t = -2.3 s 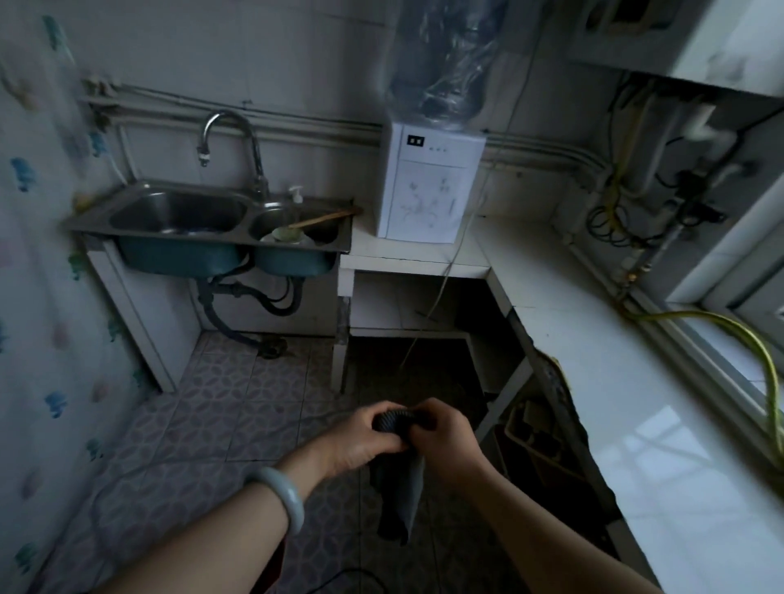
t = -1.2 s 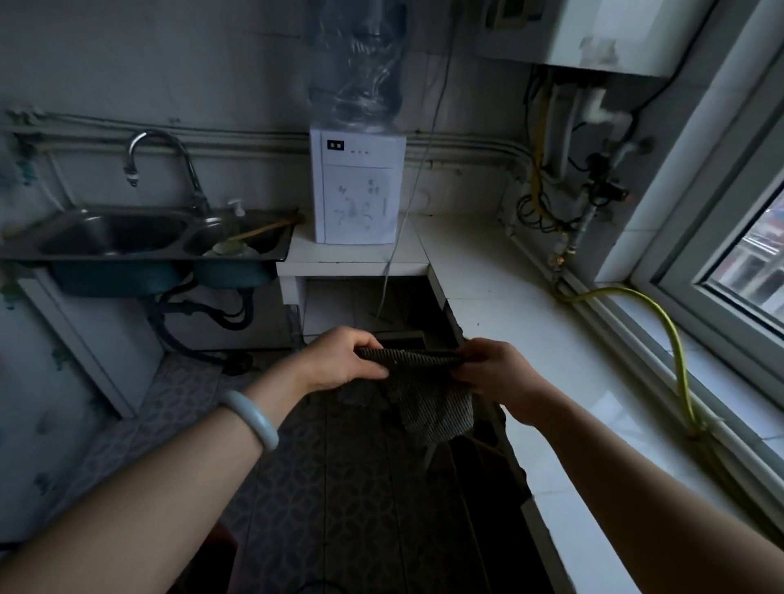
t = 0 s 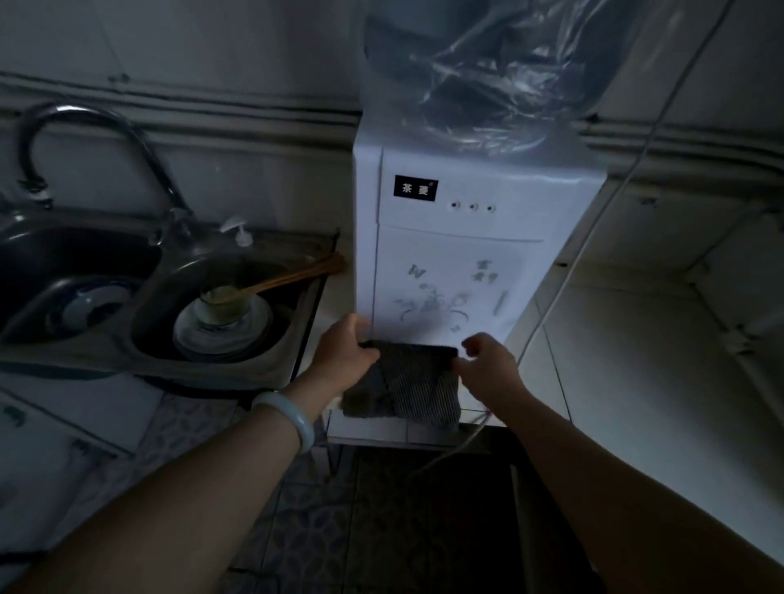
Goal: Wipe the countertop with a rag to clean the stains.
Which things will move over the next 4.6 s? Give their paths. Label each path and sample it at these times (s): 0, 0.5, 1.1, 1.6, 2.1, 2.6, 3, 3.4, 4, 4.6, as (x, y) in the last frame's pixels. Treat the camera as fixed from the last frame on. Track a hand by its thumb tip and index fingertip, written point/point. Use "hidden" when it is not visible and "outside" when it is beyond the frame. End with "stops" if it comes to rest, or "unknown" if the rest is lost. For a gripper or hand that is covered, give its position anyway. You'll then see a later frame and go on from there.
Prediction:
left hand: (376, 350)/(368, 324) (399, 406)/(400, 365) (400, 408)/(400, 366) (473, 391)/(459, 369) (617, 465)/(619, 464) (679, 544)/(701, 540) (709, 561)/(716, 556) outside outside unknown
right hand: (455, 362)/(462, 350) (442, 404)/(426, 367) (442, 400)/(434, 370) (608, 480)/(602, 447) outside/(668, 560) outside outside outside outside unknown

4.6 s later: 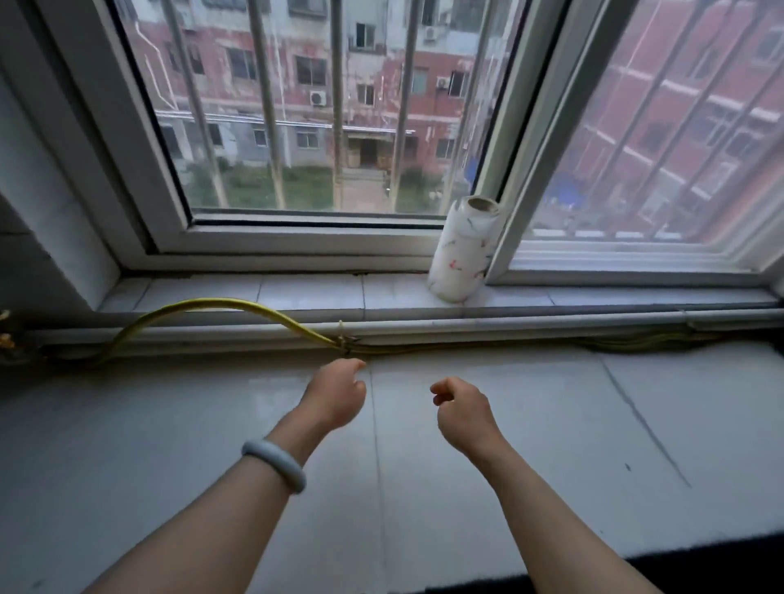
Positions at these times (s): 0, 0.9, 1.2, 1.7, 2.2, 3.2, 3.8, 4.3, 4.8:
left hand: (358, 376)/(361, 356) (423, 359)/(407, 351) (450, 365)/(433, 362) (555, 356)/(531, 341) (579, 353)/(549, 338) (613, 387)/(608, 380) (649, 385)/(659, 386) outside outside
right hand: (455, 406)/(432, 389) (525, 384)/(508, 374) (587, 395)/(574, 387) (643, 381)/(630, 353) (628, 364)/(609, 341) (689, 381)/(669, 377) (754, 398)/(711, 381) outside outside

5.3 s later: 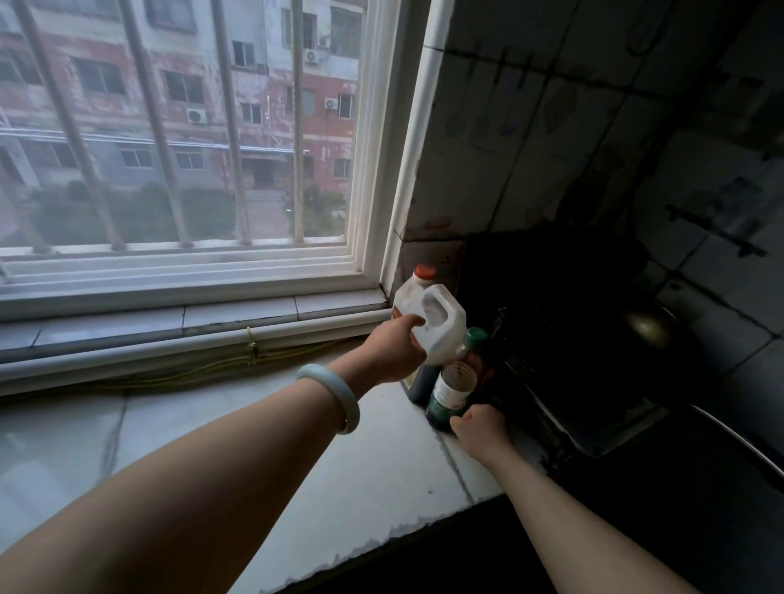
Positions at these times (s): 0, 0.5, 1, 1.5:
left hand: (422, 348)/(422, 315) (433, 315)/(419, 311) (446, 320)/(416, 306) (443, 319)/(420, 302)
right hand: (454, 423)/(460, 433) (433, 401)/(504, 375) (439, 405)/(480, 377) (439, 409)/(470, 380)

